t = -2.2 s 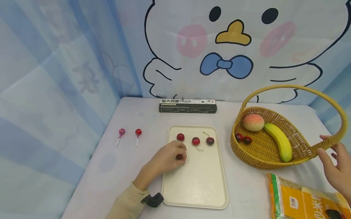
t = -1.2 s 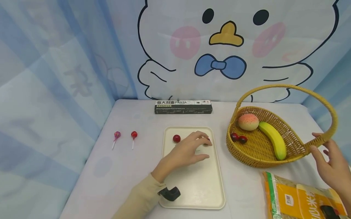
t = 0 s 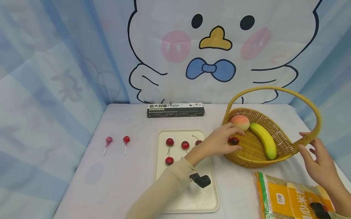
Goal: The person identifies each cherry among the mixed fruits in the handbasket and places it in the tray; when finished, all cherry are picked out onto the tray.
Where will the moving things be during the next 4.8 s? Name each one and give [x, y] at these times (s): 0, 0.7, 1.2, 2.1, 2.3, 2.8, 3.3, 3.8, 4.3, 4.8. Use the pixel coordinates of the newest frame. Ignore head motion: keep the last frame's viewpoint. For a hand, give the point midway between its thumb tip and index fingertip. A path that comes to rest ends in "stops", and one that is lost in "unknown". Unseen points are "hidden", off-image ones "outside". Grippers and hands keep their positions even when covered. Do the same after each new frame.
dark red cherry: [235, 141] hidden hidden hidden hidden [248, 138] [246, 135] [224, 134] [205, 139] [185, 149]
left hand: [243, 141] [247, 139] [244, 139] [241, 143] [242, 144] [252, 142] [252, 138] [229, 136] [210, 141] [190, 151]

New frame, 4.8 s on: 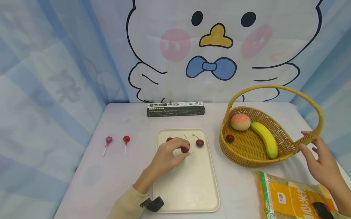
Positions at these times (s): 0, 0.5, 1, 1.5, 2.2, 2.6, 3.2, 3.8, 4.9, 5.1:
dark red cherry: [185, 149] [185, 159] [186, 162] [187, 162] [187, 162] [187, 162] hidden hidden hidden hidden
left hand: [191, 151] [190, 160] [192, 163] [194, 161] [196, 161] [201, 158] [228, 148] [240, 144] [251, 148] [252, 146]

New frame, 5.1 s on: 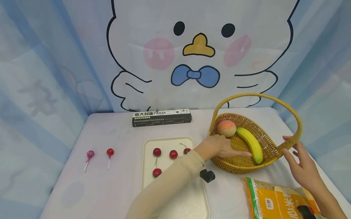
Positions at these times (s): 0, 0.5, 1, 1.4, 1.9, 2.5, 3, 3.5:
dark red cherry: hidden hidden [231, 146] [227, 149] [219, 151] [199, 154] [191, 161] [190, 171]
left hand: [238, 152] [234, 152] [236, 149] [233, 154] [226, 155] [207, 156] [198, 163] [197, 173]

